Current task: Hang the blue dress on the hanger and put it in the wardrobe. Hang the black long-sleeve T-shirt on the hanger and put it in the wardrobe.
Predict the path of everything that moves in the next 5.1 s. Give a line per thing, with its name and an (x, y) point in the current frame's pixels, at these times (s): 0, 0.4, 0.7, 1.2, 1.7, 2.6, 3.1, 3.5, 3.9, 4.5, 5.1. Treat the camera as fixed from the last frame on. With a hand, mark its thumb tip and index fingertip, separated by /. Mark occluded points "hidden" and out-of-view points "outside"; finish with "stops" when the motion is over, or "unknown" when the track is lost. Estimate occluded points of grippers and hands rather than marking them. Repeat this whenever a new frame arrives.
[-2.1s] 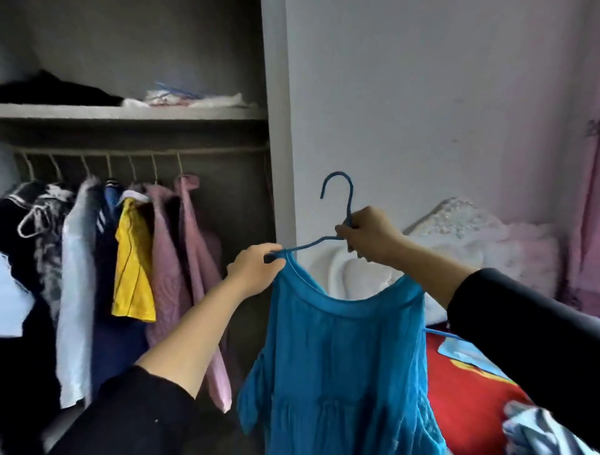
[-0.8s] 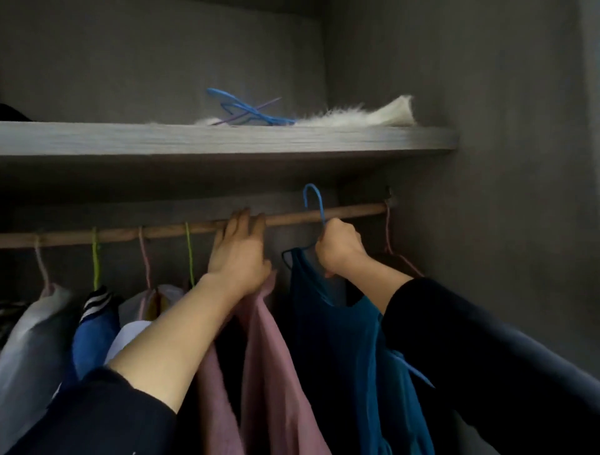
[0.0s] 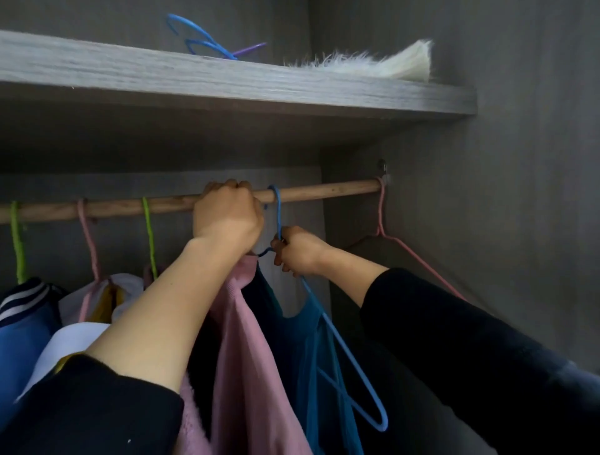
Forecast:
pink hanger: (394, 253) (394, 253) (394, 256) (376, 255) (400, 327) hidden hidden hidden hidden hidden hidden
left hand: (251, 195)/(243, 190) (253, 197)/(242, 192) (261, 191)/(243, 192) (264, 193)/(242, 197) (276, 222)/(247, 206) unknown
right hand: (273, 243)/(273, 246) (303, 234)/(305, 231) (376, 242)/(374, 221) (350, 206)/(354, 212) (363, 265)/(373, 286) unknown

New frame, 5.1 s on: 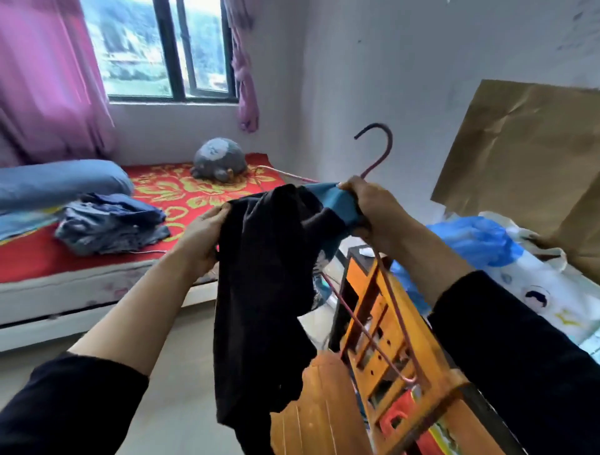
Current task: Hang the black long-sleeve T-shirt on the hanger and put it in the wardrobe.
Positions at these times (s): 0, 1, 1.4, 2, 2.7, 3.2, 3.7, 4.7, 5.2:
pink hanger: (352, 244) (101, 228) (130, 238) (18, 162) outside (3, 215) outside outside outside
black and teal long-sleeve T-shirt: (272, 291) (39, 329) (10, 308) outside (4, 339) (3, 310) outside outside outside
left hand: (236, 206)/(248, 207) outside outside outside/(11, 222) outside outside outside outside outside
right hand: (342, 184)/(341, 195) (108, 172)/(107, 177) (130, 196)/(127, 202) (87, 145)/(71, 161) (66, 223)/(71, 247) (41, 198)/(57, 218) outside/(3, 181) outside outside

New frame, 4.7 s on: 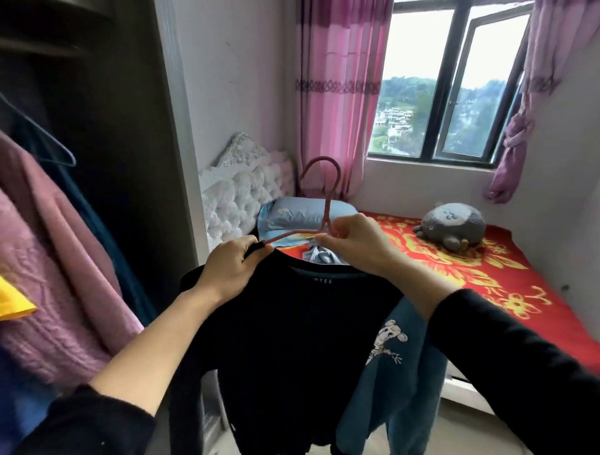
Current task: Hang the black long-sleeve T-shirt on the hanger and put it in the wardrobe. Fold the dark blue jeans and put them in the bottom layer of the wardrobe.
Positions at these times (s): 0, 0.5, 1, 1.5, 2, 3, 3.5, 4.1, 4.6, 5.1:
pink hanger: (319, 239) (258, 179) (213, 142) (126, 112) (71, 78) (49, 87) (102, 94) hidden hidden hidden
black and teal long-sleeve T-shirt: (309, 356) (269, 281) (247, 217) (166, 177) (99, 147) (96, 163) (144, 186) hidden hidden hidden
left hand: (273, 244)/(256, 263) (241, 236)/(241, 211) (212, 199)/(215, 191) (74, 97)/(72, 93) outside (14, 72)/outside (158, 115)/(151, 101) (319, 216)/(316, 211) (348, 242)/(346, 241) (357, 245)/(357, 245)
right hand: (317, 238)/(337, 248) (259, 172)/(273, 183) (208, 136)/(221, 147) (124, 106)/(133, 109) (64, 66)/(70, 64) (66, 113)/(63, 87) (188, 154)/(182, 139) (333, 225)/(333, 219) (376, 250)/(377, 250) (376, 251)/(376, 252)

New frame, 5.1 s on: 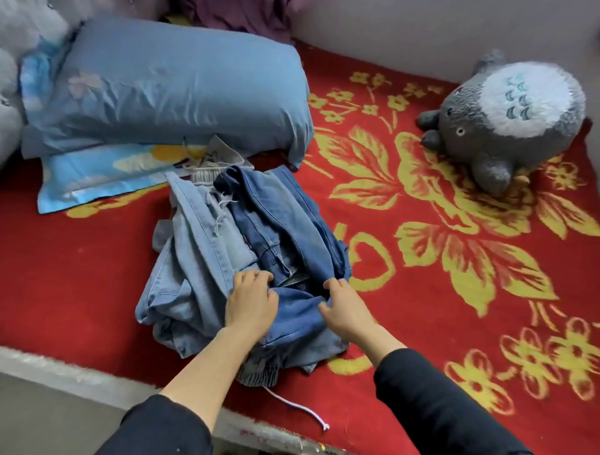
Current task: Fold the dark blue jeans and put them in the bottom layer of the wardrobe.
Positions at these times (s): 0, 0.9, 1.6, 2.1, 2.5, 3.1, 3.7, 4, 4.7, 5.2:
dark blue jeans: (286, 244) (299, 254) (431, 343) outside outside outside outside (586, 340) (491, 353) (493, 361)
left hand: (268, 285)/(270, 273) (276, 218)/(274, 226) (426, 296)/(428, 199) (544, 393)/(566, 414) outside unknown
right hand: (324, 298)/(325, 286) (328, 247)/(331, 244) outside outside outside outside outside outside outside outside

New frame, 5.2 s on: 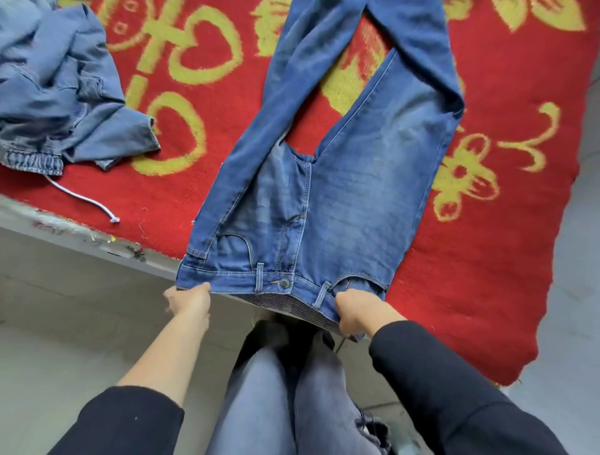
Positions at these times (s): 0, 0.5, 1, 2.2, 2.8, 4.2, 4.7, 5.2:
dark blue jeans: (323, 164) (317, 145) (273, 117) (300, 150) (297, 174) (278, 139) (310, 190) (294, 201)
left hand: (209, 282)/(188, 288) (245, 176)/(223, 150) (194, 145)/(194, 144) (190, 255)/(178, 252) (209, 254)/(177, 221) (233, 69)/(231, 46) (271, 57)/(263, 49) (410, 256)/(405, 201)
right hand: (347, 317)/(345, 312) (309, 163)/(309, 166) (211, 39)/(212, 42) (311, 314)/(305, 262) (295, 270)/(304, 266) outside (449, 8)/(447, 14) (472, 92)/(465, 111)

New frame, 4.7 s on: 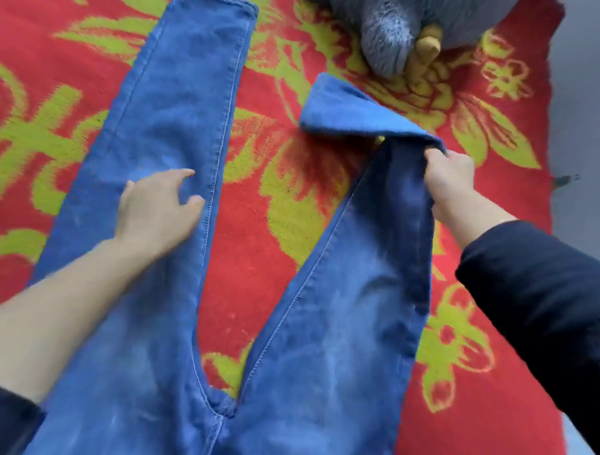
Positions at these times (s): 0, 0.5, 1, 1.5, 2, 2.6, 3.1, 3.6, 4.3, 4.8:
dark blue jeans: (253, 356) (208, 351) (219, 340) (158, 277) (157, 301) (166, 297) (153, 325) (146, 337) (173, 291) (173, 291)
left hand: (196, 194)/(188, 176) outside/(389, 395) outside outside outside outside outside outside outside outside
right hand: (426, 153)/(425, 162) (457, 245)/(445, 257) (453, 212)/(440, 203) (143, 158)/(172, 120) (143, 386)/(165, 309) outside outside outside outside (161, 318)/(169, 298)

